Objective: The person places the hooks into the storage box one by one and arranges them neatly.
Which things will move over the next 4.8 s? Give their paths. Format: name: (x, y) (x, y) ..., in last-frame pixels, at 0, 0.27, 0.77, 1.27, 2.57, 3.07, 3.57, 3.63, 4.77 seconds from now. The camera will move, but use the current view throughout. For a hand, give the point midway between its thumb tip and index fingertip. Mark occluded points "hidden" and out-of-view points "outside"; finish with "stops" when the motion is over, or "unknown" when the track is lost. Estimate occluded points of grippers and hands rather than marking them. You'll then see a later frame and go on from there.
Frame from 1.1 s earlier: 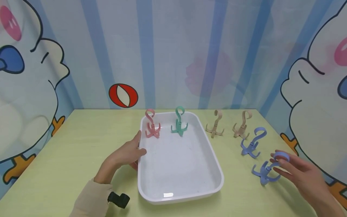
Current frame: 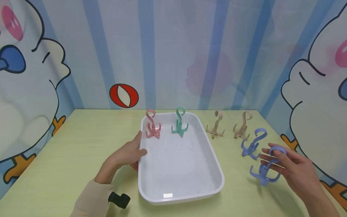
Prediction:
blue plastic four-prong hook: (266, 169) (262, 165) (255, 155) (249, 148) (212, 136) (196, 133) (181, 134) (180, 134) (168, 135)
right hand: (262, 145) (258, 142) (251, 133) (244, 126) (206, 117) (190, 113) (176, 114) (175, 114) (162, 118)

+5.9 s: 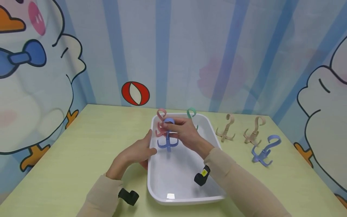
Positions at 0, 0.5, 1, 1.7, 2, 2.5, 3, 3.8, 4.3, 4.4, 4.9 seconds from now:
right hand: (164, 122) (161, 125) (161, 125) (162, 124) (168, 118) (179, 114) (193, 112) (211, 116) (222, 123) (224, 124) (233, 130)

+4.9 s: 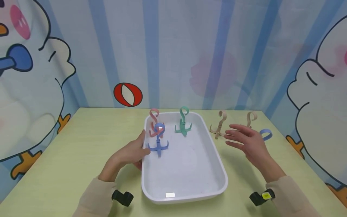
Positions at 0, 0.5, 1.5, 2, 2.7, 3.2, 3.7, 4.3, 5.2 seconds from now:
blue plastic four-prong hook: (264, 137) (264, 137) (264, 137) (264, 137) (264, 137) (264, 137) (257, 146) (255, 148) (242, 137)
right hand: (225, 126) (234, 129) (254, 134) (265, 135) (269, 134) (260, 132) (253, 131) (252, 130) (236, 121)

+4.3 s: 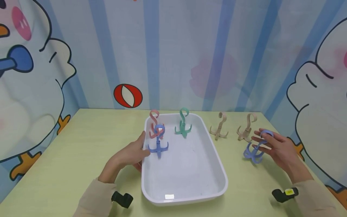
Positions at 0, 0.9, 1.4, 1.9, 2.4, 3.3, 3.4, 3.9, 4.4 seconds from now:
blue plastic four-prong hook: (256, 149) (241, 141) (226, 135) (207, 134) (199, 136) (195, 136) (194, 136) (190, 136) (187, 138)
right hand: (252, 131) (236, 123) (220, 117) (202, 116) (194, 118) (189, 120) (188, 119) (185, 119) (182, 123)

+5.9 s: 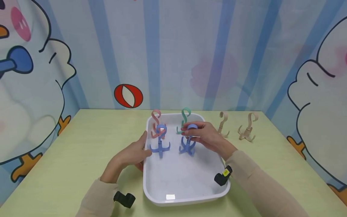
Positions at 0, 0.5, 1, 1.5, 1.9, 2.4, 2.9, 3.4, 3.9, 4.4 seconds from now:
right hand: (183, 128) (186, 120) (194, 112) (203, 111) (210, 113) (215, 116) (219, 119) (228, 118) (228, 117) (223, 116)

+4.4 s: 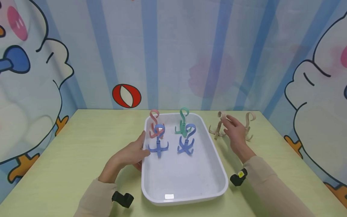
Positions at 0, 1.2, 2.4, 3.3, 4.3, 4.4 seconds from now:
right hand: (221, 115) (214, 113) (216, 115) (217, 112) stops

